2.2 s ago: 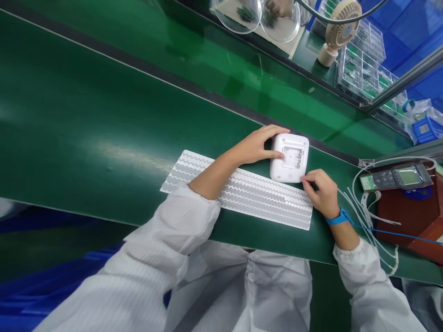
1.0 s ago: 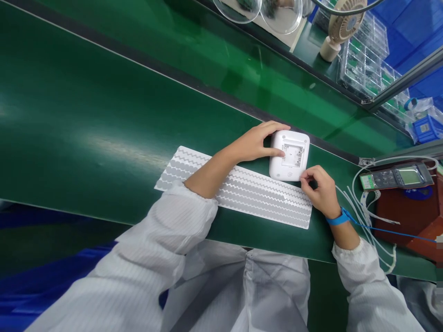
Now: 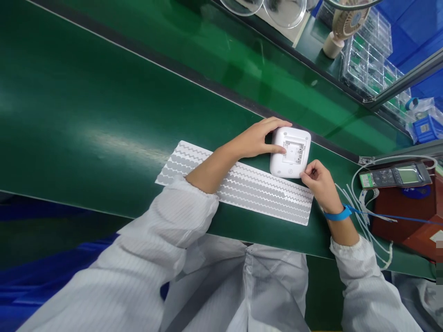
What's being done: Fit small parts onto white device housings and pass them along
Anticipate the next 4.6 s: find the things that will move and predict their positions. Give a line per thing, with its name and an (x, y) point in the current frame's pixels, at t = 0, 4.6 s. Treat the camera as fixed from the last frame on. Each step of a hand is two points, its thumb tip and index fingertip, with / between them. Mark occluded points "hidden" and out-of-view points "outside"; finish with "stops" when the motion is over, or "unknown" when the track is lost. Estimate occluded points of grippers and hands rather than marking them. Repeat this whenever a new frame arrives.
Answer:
white device housing with display: (290, 152) (225, 8)
left hand: (286, 152)/(293, 128) outside
right hand: (300, 174)/(307, 174) (318, 148)/(317, 145)

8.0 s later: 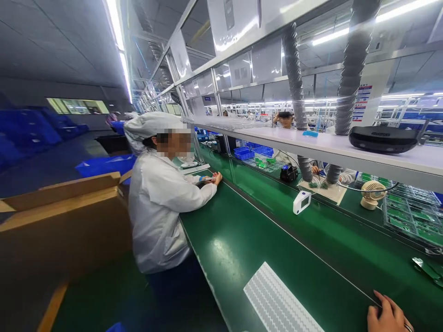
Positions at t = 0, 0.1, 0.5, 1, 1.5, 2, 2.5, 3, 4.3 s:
right hand: (372, 304)/(374, 295) (371, 304)/(372, 295) (372, 307)/(371, 295) (378, 313)/(372, 297) (382, 313)/(375, 302) (379, 311)/(359, 292) (371, 307)/(355, 292) (377, 309)/(371, 323) (381, 308)/(375, 316)

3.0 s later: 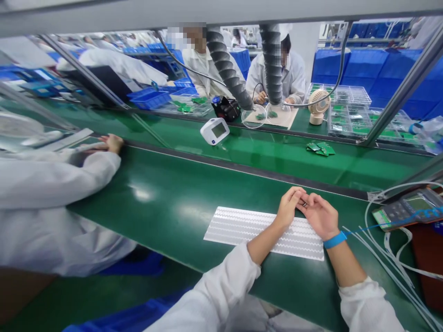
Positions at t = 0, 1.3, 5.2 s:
left hand: (301, 189)/(305, 194) (313, 198)/(311, 192) (317, 208)/(317, 193)

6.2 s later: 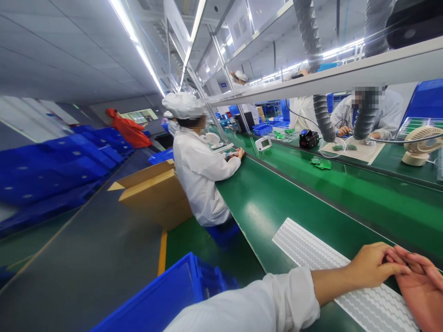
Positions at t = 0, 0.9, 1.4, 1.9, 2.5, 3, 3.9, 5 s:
left hand: (417, 272)/(406, 265) (413, 272)/(406, 269) (413, 274)/(404, 268) (408, 273)/(403, 266) (405, 275)/(408, 260) (405, 271)/(400, 266) (413, 278)/(399, 268) (407, 273)/(406, 254)

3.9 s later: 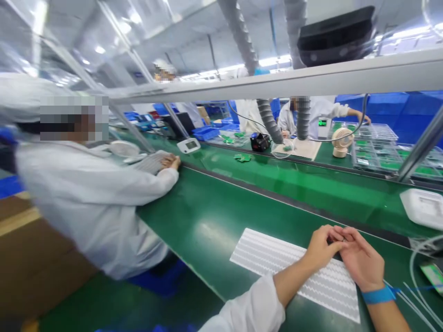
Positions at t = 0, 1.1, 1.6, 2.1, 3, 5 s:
white device housing with display: (424, 207) hidden hidden hidden (319, 224) (321, 232)
left hand: (348, 245)/(339, 241) (344, 243)/(342, 228) (346, 245)/(347, 234) (336, 229)/(333, 218) (318, 215)/(313, 202) unknown

